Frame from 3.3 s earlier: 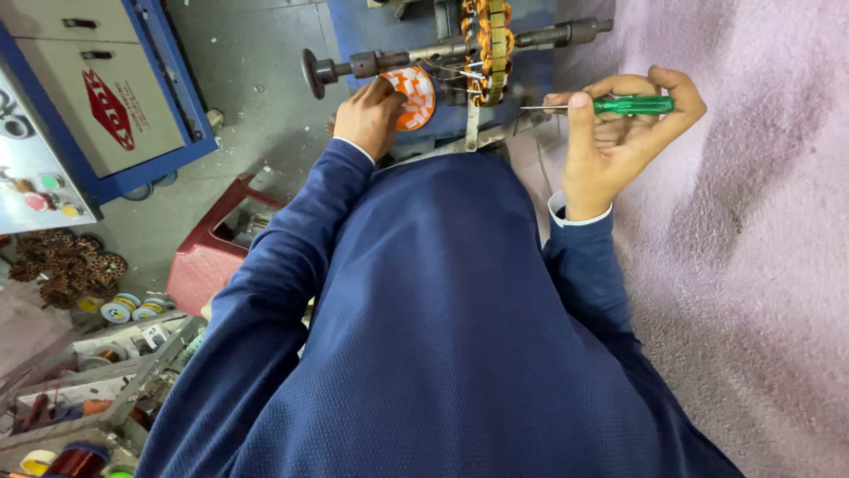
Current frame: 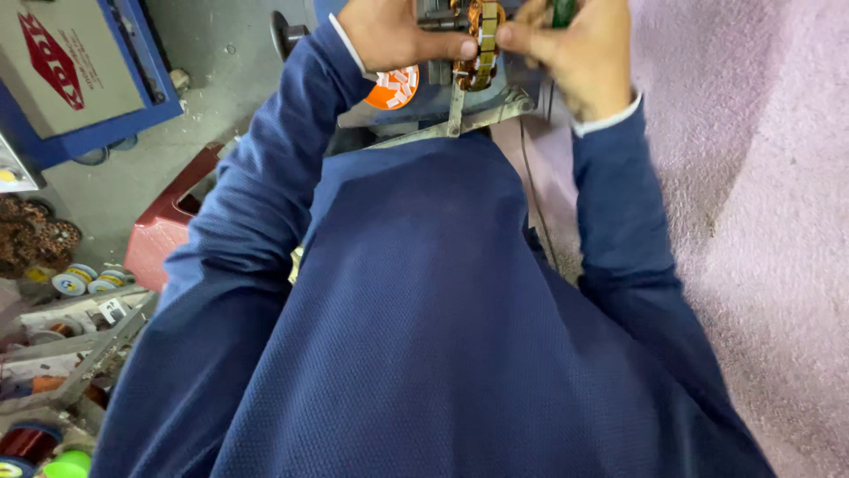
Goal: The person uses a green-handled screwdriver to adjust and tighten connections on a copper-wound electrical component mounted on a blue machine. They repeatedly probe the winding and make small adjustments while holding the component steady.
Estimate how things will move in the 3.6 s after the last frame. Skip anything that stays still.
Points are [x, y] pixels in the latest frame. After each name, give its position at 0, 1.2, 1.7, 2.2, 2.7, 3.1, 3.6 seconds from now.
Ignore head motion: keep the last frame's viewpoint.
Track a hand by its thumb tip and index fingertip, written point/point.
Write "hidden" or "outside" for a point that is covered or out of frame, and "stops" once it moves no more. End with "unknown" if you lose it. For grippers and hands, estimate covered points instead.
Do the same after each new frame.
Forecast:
green-handled screwdriver: [562, 13] [565, 92] [577, 77] [591, 62] [556, 26] [524, 27] [611, 52]
right hand: [503, 38]/[522, 27] [544, 73]/[607, 106] [549, 65]/[621, 86] [562, 51]/[647, 43] [536, 26]/outside [556, 20]/outside [582, 44]/[685, 32]

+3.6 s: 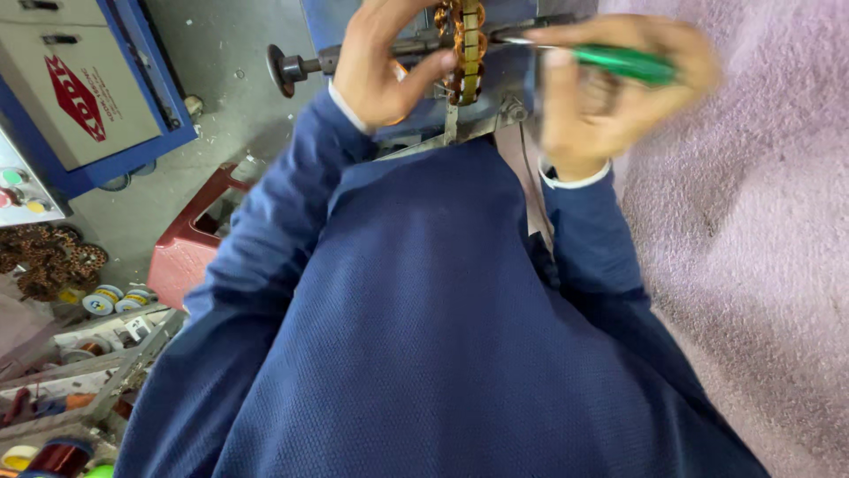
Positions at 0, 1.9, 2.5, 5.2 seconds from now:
copper-wound stator: [464, 50] [458, 13] stops
left hand: [433, 67]/[426, 16] [381, 103]/[377, 93] [378, 84]/[375, 64] [375, 56]/[373, 40]

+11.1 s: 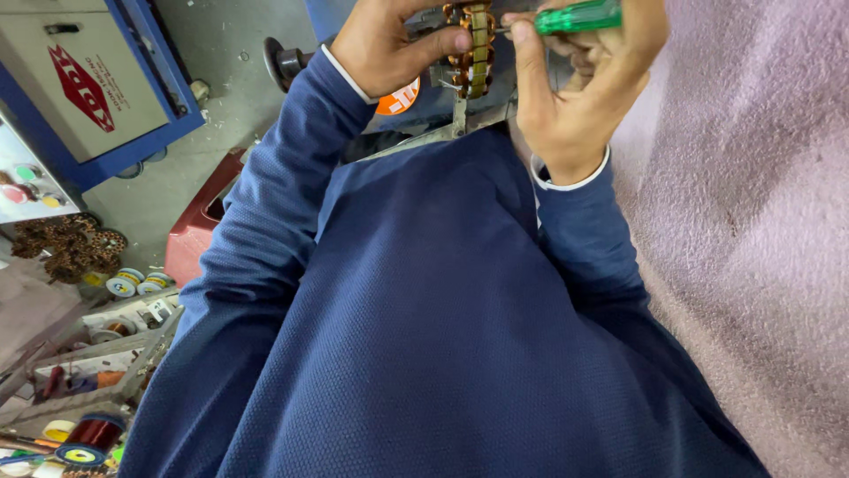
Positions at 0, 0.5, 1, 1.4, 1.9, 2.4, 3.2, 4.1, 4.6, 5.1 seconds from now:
green-handled screwdriver: [557, 21] outside [579, 13] [586, 70] [587, 62] [592, 30] [622, 86] [524, 135] [534, 94] [543, 81]
copper-wound stator: [474, 48] [461, 43] [464, 40] [485, 51] [487, 49] [488, 57] [485, 14] [485, 14] [485, 14] [488, 42]
small white insulation paper piece: hidden hidden hidden hidden hidden hidden hidden [473, 112] [492, 73] [509, 43]
left hand: [463, 41]/outside [463, 43]/outside [464, 30]/outside [467, 51]/outside [472, 52]/outside [462, 58]/[444, 1] [402, 92]/[408, 68] [460, 115]/[460, 96] [480, 85]/[481, 60] [472, 63]/[508, 0]
right hand: [527, 23]/outside [537, 3]/outside [538, 17]/outside [561, 55]/[698, 35] [555, 53]/[685, 37] [561, 24]/outside [582, 64]/[591, 51] [481, 117]/[485, 106] [507, 73]/[512, 64] [514, 51]/[526, 38]

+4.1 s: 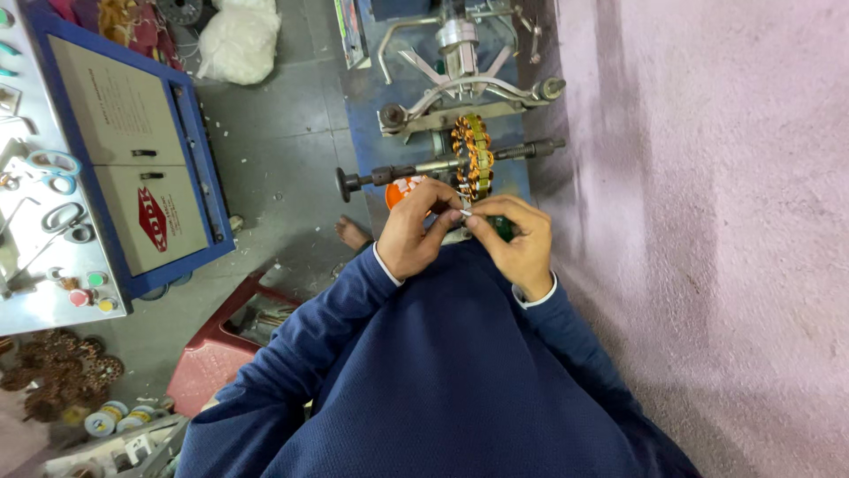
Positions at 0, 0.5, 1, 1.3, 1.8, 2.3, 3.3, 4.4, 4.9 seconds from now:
green-handled screwdriver: [503, 228] [507, 201] [512, 192] [502, 194] [513, 156] [519, 143] [520, 165] hidden hidden
copper-wound stator: [472, 155] [472, 155] [475, 164] [474, 164] [472, 166] [467, 167] [459, 180] [445, 195] [446, 197]
small white insulation paper piece: [466, 212] [477, 188] [487, 170] [482, 169] [481, 168] [482, 164] hidden hidden hidden
left hand: [456, 215]/[456, 202] [469, 195]/[469, 180] [463, 182]/[484, 146] [462, 176]/[485, 148] [466, 174]/[484, 144] [466, 187]/[486, 141] [457, 187]/[480, 147] [457, 184]/[477, 154] [457, 181]/[477, 155]
right hand: [471, 217]/[474, 209] [487, 188]/[490, 182] [491, 175]/[498, 167] [486, 174]/[491, 167] [488, 170]/[490, 161] [486, 162]/[491, 153] [488, 169]/[496, 148] unknown

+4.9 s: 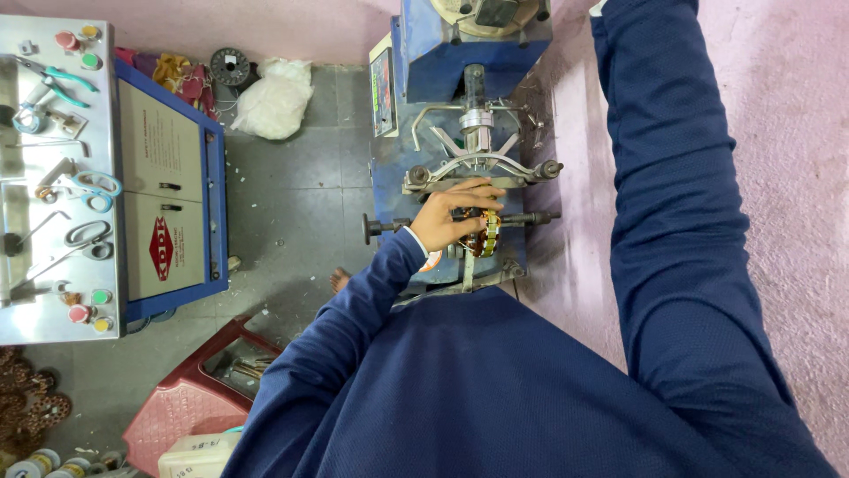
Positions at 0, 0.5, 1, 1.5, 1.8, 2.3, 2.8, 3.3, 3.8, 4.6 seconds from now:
green-handled screwdriver: hidden [622, 62] [556, 227] [536, 219] [528, 215] [557, 232] [554, 232] [559, 231] [562, 228] [566, 227]
copper-wound stator: [484, 231] [488, 226] [494, 219] [489, 216] [490, 215] [491, 215] [493, 220] stops
left hand: [481, 226]/[500, 206] [487, 226]/[503, 192] [488, 223]/[505, 193] [486, 217]/[502, 187] [487, 216]/[502, 187] [491, 213]/[501, 182] [492, 220]/[505, 191] stops

